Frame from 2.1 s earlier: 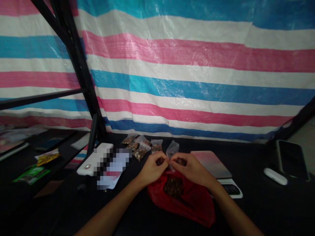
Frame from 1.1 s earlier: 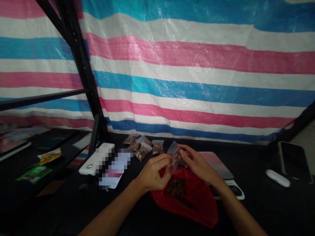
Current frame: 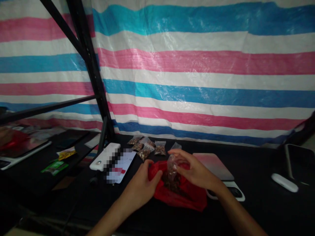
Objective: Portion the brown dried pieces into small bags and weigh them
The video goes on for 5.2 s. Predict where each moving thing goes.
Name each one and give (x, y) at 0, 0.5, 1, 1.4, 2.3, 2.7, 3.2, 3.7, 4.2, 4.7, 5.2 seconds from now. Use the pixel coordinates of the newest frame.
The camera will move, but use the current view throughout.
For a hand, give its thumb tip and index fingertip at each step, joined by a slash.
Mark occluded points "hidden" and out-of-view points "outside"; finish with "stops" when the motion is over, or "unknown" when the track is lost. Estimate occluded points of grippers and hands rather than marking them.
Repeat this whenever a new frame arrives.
red plastic bag of brown dried pieces: (178, 187) (178, 182) (160, 172) stops
small clear zip bag: (172, 167) (174, 166) (169, 167) (163, 154) (166, 151) (163, 152) (169, 154) (170, 162) (165, 157) (167, 157) (167, 159)
left hand: (160, 167)/(156, 161) (180, 183)/(175, 151) (175, 182)/(174, 159) (167, 164)/(164, 149) (158, 156)/(161, 154) (158, 150)/(160, 148) (162, 153)/(168, 152) (164, 156)/(170, 153) (169, 168)/(169, 150) (169, 167)/(171, 162) (171, 170)/(168, 170)
right hand: (174, 167)/(167, 154) (177, 166)/(171, 160) (180, 166)/(174, 162) (182, 157)/(178, 149) (174, 168)/(168, 163) (174, 171)/(165, 158) (179, 164)/(174, 156) (178, 158)/(173, 149) (174, 162)/(174, 162) (178, 159)/(179, 162) (176, 160)/(176, 163)

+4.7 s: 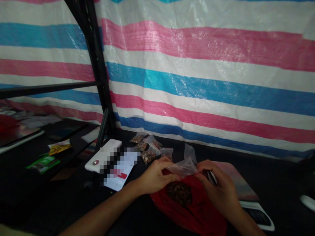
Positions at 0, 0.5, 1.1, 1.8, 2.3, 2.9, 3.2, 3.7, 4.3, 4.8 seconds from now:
small clear zip bag: (183, 168) (183, 171) (189, 155) (179, 158) stops
small clear zip bag: (166, 153) (166, 153) (167, 159) (183, 163) (175, 165) (176, 166) (179, 179) (183, 172) (182, 178) (183, 180)
left hand: (182, 178)/(184, 171) (185, 182)/(180, 181) (169, 166)/(169, 157) (171, 167)/(179, 163) (181, 173)/(180, 175) (181, 177)/(181, 179) (175, 184)/(171, 183) (175, 180)/(173, 183) (183, 197)/(183, 170) (183, 203)/(187, 176)
right hand: (195, 170)/(197, 174) (193, 172)/(192, 175) (197, 163)/(194, 159) (192, 166)/(192, 170) (184, 177)/(181, 178) (181, 179)/(180, 179) (184, 178)/(187, 186) (192, 166)/(187, 158) (188, 177)/(186, 167) (192, 175)/(190, 165)

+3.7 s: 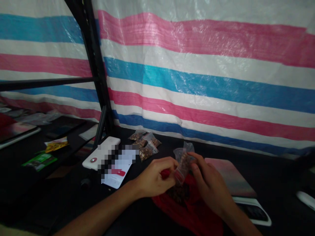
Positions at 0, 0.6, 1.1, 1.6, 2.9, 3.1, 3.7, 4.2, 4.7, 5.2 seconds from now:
red plastic bag of brown dried pieces: (186, 207) (186, 207) (186, 207) (186, 207) (190, 202) (184, 195) (180, 198) (186, 207) stops
small clear zip bag: (182, 168) (181, 174) (182, 176) (183, 177) (194, 153) stops
small clear zip bag: (147, 151) (147, 151) (147, 151) (147, 151) (147, 151) (147, 151) (155, 150) (179, 167) (180, 176) (183, 168)
left hand: (174, 176)/(172, 180) (182, 193)/(182, 166) (182, 199)/(186, 172) (184, 196)/(186, 171) (166, 168)/(173, 156) (165, 163)/(169, 156) (156, 153)/(156, 142) (178, 175)/(184, 163) (177, 173)/(177, 176) (174, 172)/(174, 179)
right hand: (191, 163)/(186, 154) (188, 173)/(185, 163) (191, 171)/(189, 162) (194, 171)/(191, 165) (195, 171)/(192, 170) (189, 182)/(189, 185) (186, 175)/(186, 179) (187, 167)/(184, 169) (186, 174)/(185, 178) (190, 164)/(186, 155)

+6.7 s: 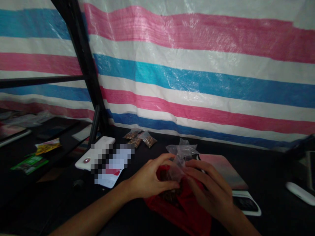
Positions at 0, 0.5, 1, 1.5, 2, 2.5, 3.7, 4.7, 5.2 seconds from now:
red plastic bag of brown dried pieces: (179, 206) (179, 206) (179, 206) (179, 206) (179, 206) (179, 206) (179, 206) (182, 208) (187, 205)
small clear zip bag: (177, 170) (177, 172) (196, 144) (189, 148) (184, 152) hidden hidden hidden hidden
small clear zip bag: (148, 139) (148, 139) (144, 137) (150, 146) (161, 145) (172, 158) (156, 161) (159, 182) (160, 186)
left hand: (178, 189)/(177, 159) (177, 182)/(179, 162) (154, 146)/(157, 142) (155, 151)/(154, 147) (159, 151)/(161, 145) (168, 154)/(171, 151) (151, 143)/(152, 152) (158, 154)/(158, 166) (170, 156)/(163, 169)
right hand: (189, 177)/(184, 173) (190, 172)/(185, 172) (206, 150)/(206, 149) (194, 152)/(193, 150) (195, 152)/(192, 147) (184, 163)/(185, 156) (199, 138)/(197, 135) (227, 203)/(200, 184) (228, 189)/(210, 186)

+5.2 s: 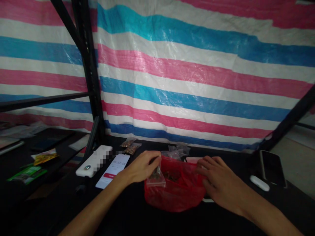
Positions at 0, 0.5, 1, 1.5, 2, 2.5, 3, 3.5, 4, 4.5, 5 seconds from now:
red plastic bag of brown dried pieces: (175, 185) (168, 188) (170, 190) (169, 189) (168, 184) stops
small clear zip bag: (156, 177) (169, 167) (154, 191) (159, 165) (161, 150) (163, 153) (162, 154) (163, 148) (164, 155) (164, 155) (173, 161)
left hand: (162, 156)/(157, 167) (165, 150)/(168, 160) (157, 168)/(156, 178) (156, 147)/(157, 156) (153, 141)/(155, 144) (161, 154)/(158, 158) (161, 156)/(161, 160) (162, 154)/(164, 155) (161, 156)/(161, 161) (158, 159)/(158, 163) (155, 165)/(158, 166)
right hand: (203, 177)/(192, 177) (171, 188)/(160, 193) (184, 196)/(171, 171) (177, 182)/(171, 165) (163, 151)/(163, 153) (164, 156)/(166, 160) (163, 160)/(161, 162) (164, 157)/(162, 156) (165, 158)/(164, 156) (170, 151)/(168, 148) (167, 159)/(165, 148)

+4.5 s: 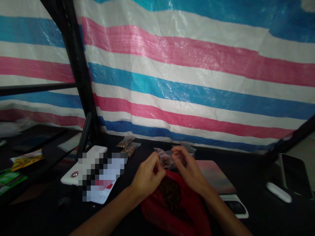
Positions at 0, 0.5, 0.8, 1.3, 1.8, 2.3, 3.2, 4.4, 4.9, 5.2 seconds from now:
red plastic bag of brown dried pieces: (174, 206) (175, 209) (175, 210) (176, 215) (174, 209) stops
small clear zip bag: (166, 160) (178, 168) (174, 170) (173, 167) (173, 175) (171, 170) (178, 158) hidden hidden hidden
small clear zip bag: (130, 149) (130, 149) (130, 149) (130, 149) (130, 149) (130, 149) (138, 147) (169, 159) (164, 164) (164, 164)
left hand: (159, 165)/(159, 171) (155, 172)/(159, 174) (157, 171)/(162, 171) (172, 191)/(174, 176) (175, 190)/(179, 175) (176, 180)/(176, 159) (142, 155)/(142, 145) (163, 166)/(172, 165) (167, 171)/(166, 172) (165, 170)/(168, 173)
right hand: (174, 155)/(172, 151) (170, 166)/(168, 151) (167, 175)/(165, 155) (165, 179)/(166, 157) (172, 181)/(169, 154) (177, 158)/(176, 157) (176, 157)/(174, 161) (171, 155)/(172, 168) (164, 164)/(166, 169) (164, 165)/(164, 168)

